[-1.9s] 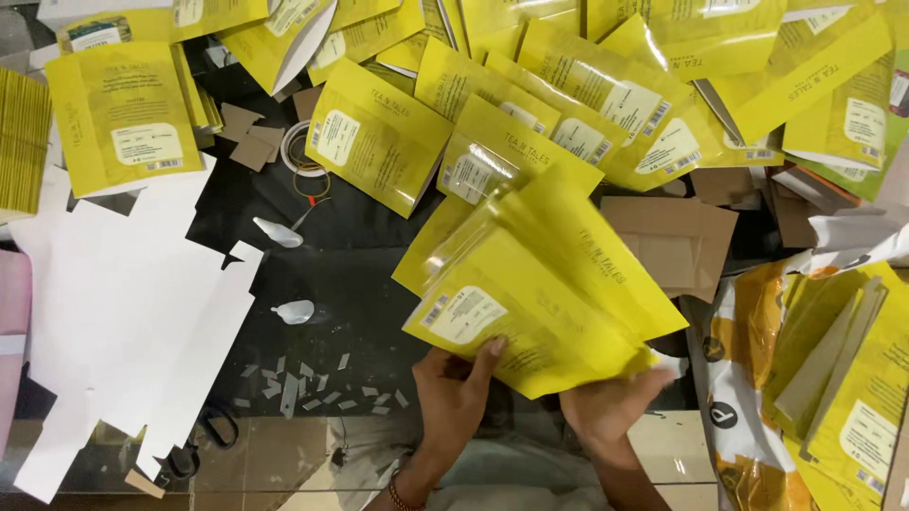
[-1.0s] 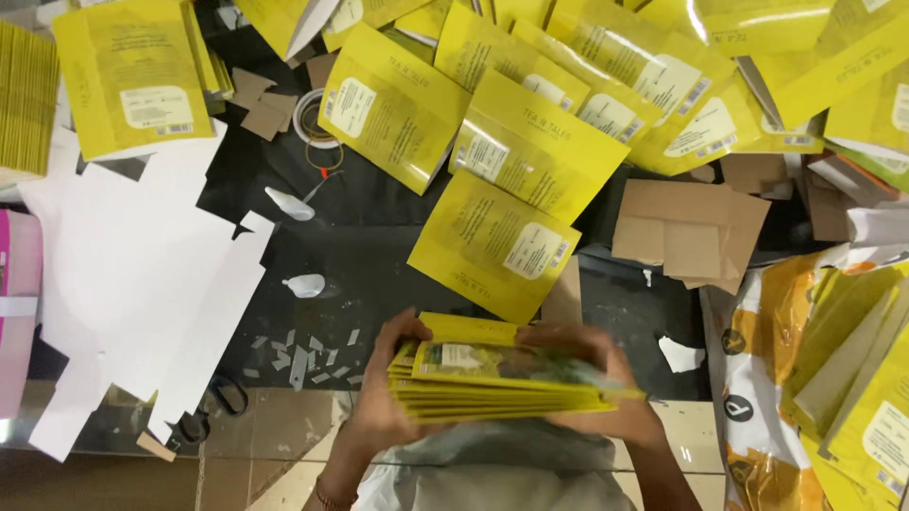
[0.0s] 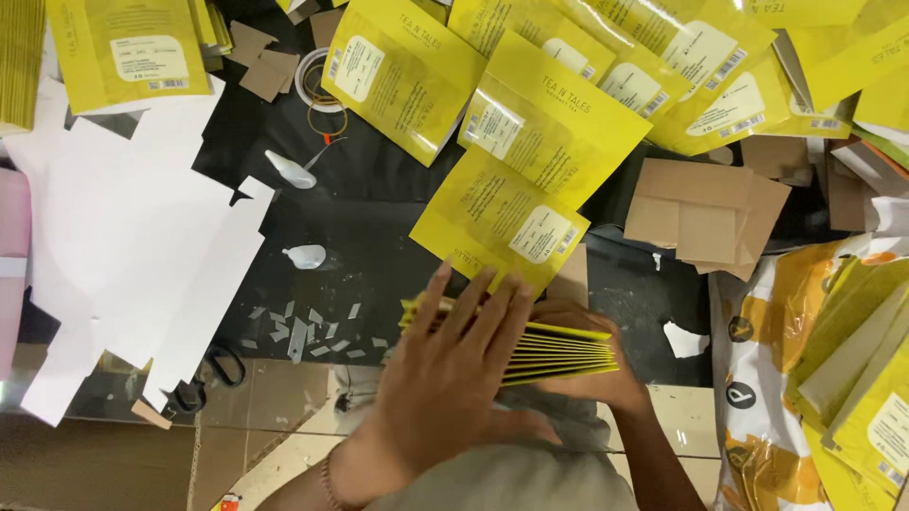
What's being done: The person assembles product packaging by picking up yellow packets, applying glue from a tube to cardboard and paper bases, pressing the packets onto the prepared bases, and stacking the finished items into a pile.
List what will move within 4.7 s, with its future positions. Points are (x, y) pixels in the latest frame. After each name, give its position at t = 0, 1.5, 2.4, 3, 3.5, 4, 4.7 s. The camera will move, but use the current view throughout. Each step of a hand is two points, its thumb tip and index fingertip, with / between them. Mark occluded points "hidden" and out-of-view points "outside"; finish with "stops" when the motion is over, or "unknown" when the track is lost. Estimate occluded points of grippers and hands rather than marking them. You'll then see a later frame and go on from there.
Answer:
stack of yellow packets: (511, 345) (360, 296) (368, 286) (403, 302) (404, 313) (380, 305) (372, 283)
yellow tea packet: (554, 116) (554, 116) (593, 299) (437, 339) (420, 342) hidden hidden
yellow tea packet: (498, 223) (498, 223) (498, 223) (498, 223) (498, 223) (496, 222) (606, 215)
left hand: (565, 435)/(526, 291) (354, 326)/(332, 287) (370, 327)/(369, 301) (401, 383)/(399, 343) (420, 367)/(417, 347) (385, 351)/(359, 316) (370, 327)/(363, 308)
right hand: (519, 373)/(529, 317) (547, 331)/(558, 332) (700, 268)/(710, 249) (485, 283)/(499, 255) (454, 289)/(481, 259) (498, 241)/(549, 156) (654, 236)/(659, 226)

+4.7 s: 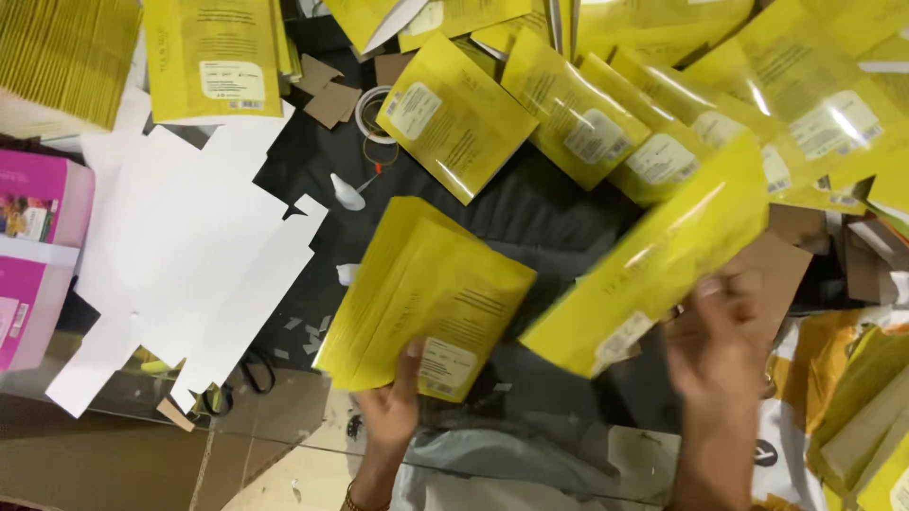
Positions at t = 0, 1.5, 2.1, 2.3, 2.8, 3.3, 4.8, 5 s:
stack of yellow packets: (419, 301) (443, 296) (449, 285) (446, 282) (454, 289) (450, 285) (448, 280) (444, 278)
yellow tea packet: (650, 258) (469, 306) hidden hidden hidden hidden hidden hidden
yellow tea packet: (572, 109) (568, 103) (594, 224) (538, 276) (468, 305) hidden hidden hidden
yellow tea packet: (642, 131) (642, 131) (642, 131) (642, 131) (642, 131) (647, 126) (480, 295) hidden
yellow tea packet: (692, 109) (692, 109) (692, 109) (692, 109) (692, 109) hidden (682, 138) (681, 130)
left hand: (415, 343)/(407, 324) (436, 339)/(424, 314) (447, 319)/(426, 291) (454, 338)/(436, 313) (456, 333)/(434, 311) (446, 325)/(420, 300) (435, 315)/(400, 284) (429, 316)/(401, 288)
right hand: (692, 282)/(698, 273) (584, 148)/(620, 92) (611, 304)/(626, 300) (531, 342)/(539, 329) (618, 282)/(610, 277) (661, 171)/(679, 150) (700, 164)/(745, 105) (711, 159)/(725, 151)

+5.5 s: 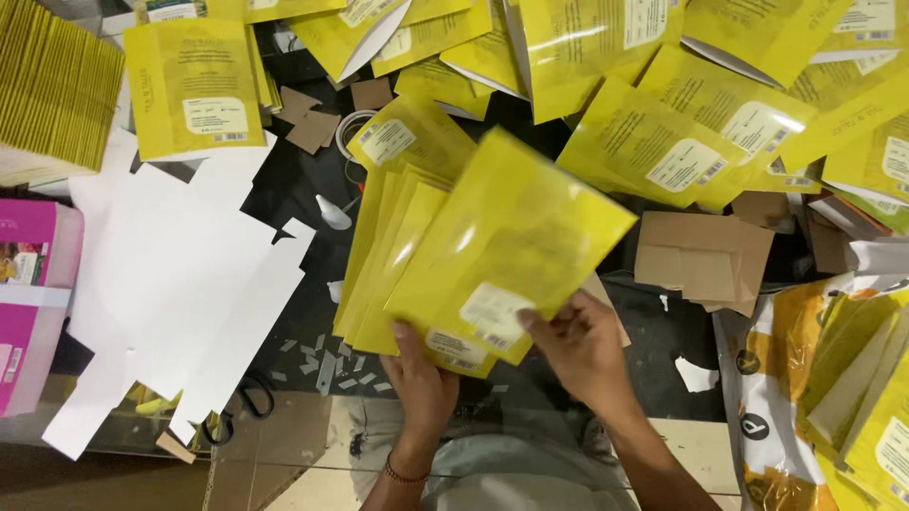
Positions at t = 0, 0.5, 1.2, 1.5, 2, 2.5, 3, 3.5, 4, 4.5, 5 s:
stack of yellow packets: (419, 273) (433, 279) (433, 281) (424, 279) (430, 277) (447, 272) (444, 267) (417, 274) (441, 268) (438, 274) (422, 277)
yellow tea packet: (508, 248) (463, 286) hidden hidden hidden hidden hidden hidden hidden hidden hidden
yellow tea packet: (646, 142) (646, 142) (634, 137) (615, 181) (468, 295) (463, 286) hidden hidden hidden hidden hidden
yellow tea packet: (727, 114) (727, 114) (727, 114) (727, 114) (727, 114) (727, 114) (717, 126) (511, 273) (478, 285) (468, 294) hidden
yellow tea packet: (596, 40) (596, 40) (596, 40) (596, 40) (596, 40) (596, 40) (596, 40) (596, 40) (596, 40) (613, 194) (663, 214)
left hand: (421, 333)/(395, 322) (432, 336)/(407, 305) (429, 318)/(398, 297) (419, 315)/(381, 300) (380, 345)/(408, 320) (439, 308)/(412, 284) (434, 309)/(400, 279) (409, 320)/(388, 295) (449, 335)/(424, 302) (428, 324)/(382, 293) (417, 322)/(382, 298)
right hand: (526, 315)/(551, 326) (517, 352)/(511, 339) (665, 157)/(674, 117) (652, 213)/(676, 229) (501, 321)/(499, 317) (536, 314)/(532, 319) (702, 175)/(718, 154) (536, 301)/(538, 294) (494, 305)/(498, 299) (628, 206)/(672, 167) (716, 221)/(728, 195)

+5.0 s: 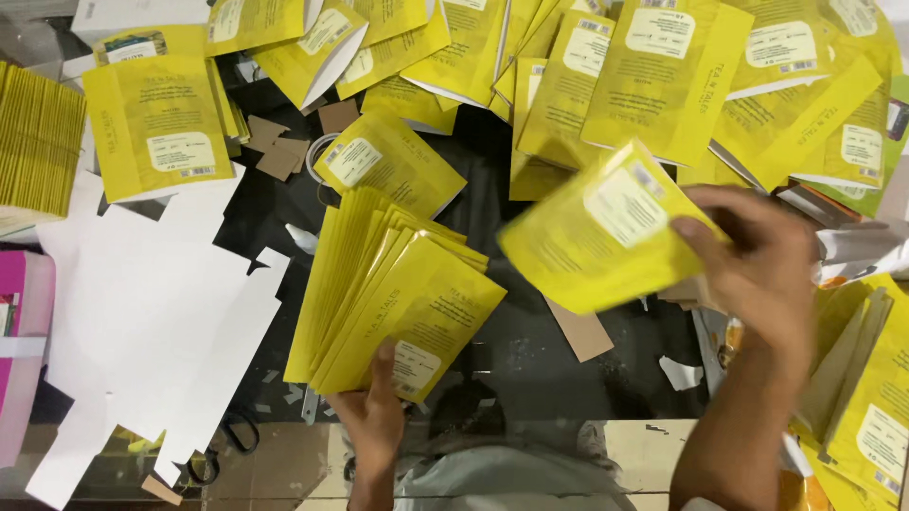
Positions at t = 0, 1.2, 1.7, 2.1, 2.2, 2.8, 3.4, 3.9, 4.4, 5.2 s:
stack of yellow packets: (393, 298) (493, 298) (484, 304) (480, 305) (481, 304) (457, 314) (477, 332) (492, 318) (485, 329) (499, 326)
left hand: (390, 344)/(354, 322) (436, 372)/(433, 381) (453, 361)/(451, 340) (452, 366)/(452, 345) (452, 367)/(453, 346) (437, 383)/(434, 358) (458, 378)/(426, 302) (470, 369)/(411, 270) (432, 422)/(394, 281) (452, 390)/(406, 285)
right hand: (675, 223)/(683, 196) (412, 424)/(399, 423) unknown

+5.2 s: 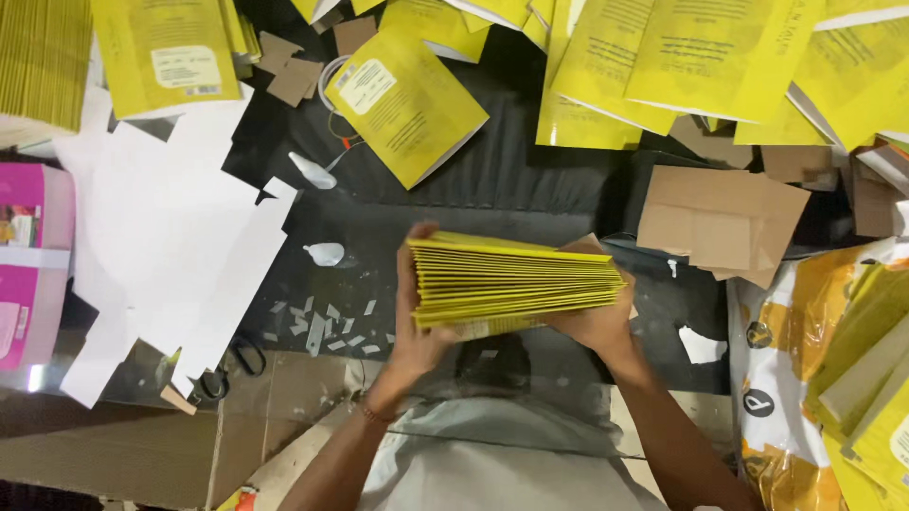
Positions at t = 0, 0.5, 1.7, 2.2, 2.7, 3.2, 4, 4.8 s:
stack of yellow packets: (514, 284) (515, 279) (511, 285) (497, 287) (517, 277) (440, 307) (391, 307) (430, 268)
yellow tea packet: (406, 106) (406, 106) (406, 106) (406, 106) (406, 106) (406, 106) (503, 130) (462, 315)
left hand: (456, 346)/(417, 233) (462, 314)/(430, 266) (385, 274)/(419, 203) (663, 351)/(627, 213) (564, 333)/(510, 200) (424, 347)/(419, 318) (374, 343)/(370, 326) (407, 328)/(399, 326)
right hand: (527, 302)/(560, 263) (519, 306)/(551, 278) (542, 305)/(552, 268) (537, 325)/(546, 267) (541, 320)/(547, 262) (476, 315)/(473, 263) (566, 108)/(591, 87) (514, 251)/(522, 225)

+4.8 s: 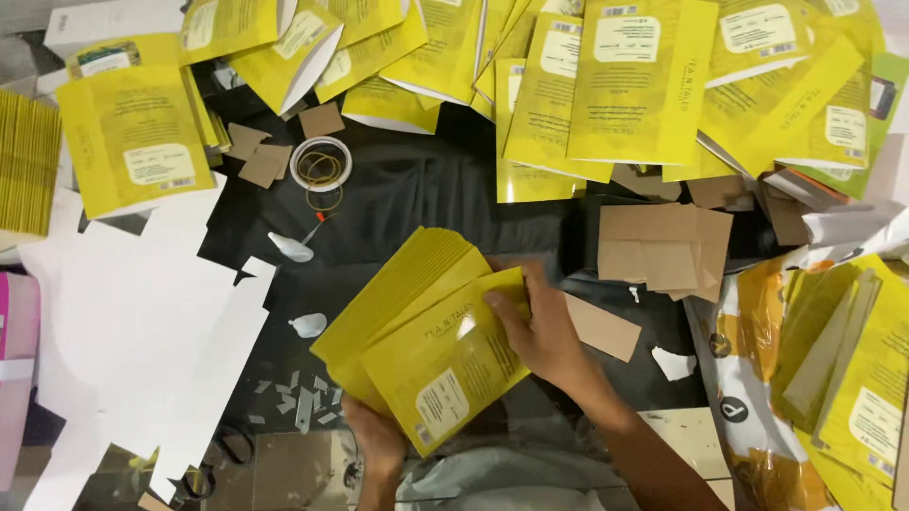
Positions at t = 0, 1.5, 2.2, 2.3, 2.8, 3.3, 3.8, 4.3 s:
stack of yellow packets: (412, 319) (452, 342) (462, 341) (461, 344) (435, 332) (447, 333) (465, 344) (466, 337)
yellow tea packet: (639, 82) (639, 82) (639, 82) (639, 82) (639, 82) (628, 74) (486, 272) (437, 303)
left hand: (397, 383)/(388, 382) (384, 343)/(404, 320) (456, 374)/(401, 311) (447, 376)/(405, 316) (427, 365)/(416, 338) (428, 375)/(421, 344) (437, 379)/(439, 355) (434, 376)/(388, 327)
right hand: (492, 294)/(495, 269) (485, 363)/(501, 258) (492, 345)/(502, 290) (492, 345)/(501, 295) (533, 308)/(531, 243) (636, 147)/(692, 109) (541, 242)/(546, 251) (522, 261)/(493, 276)

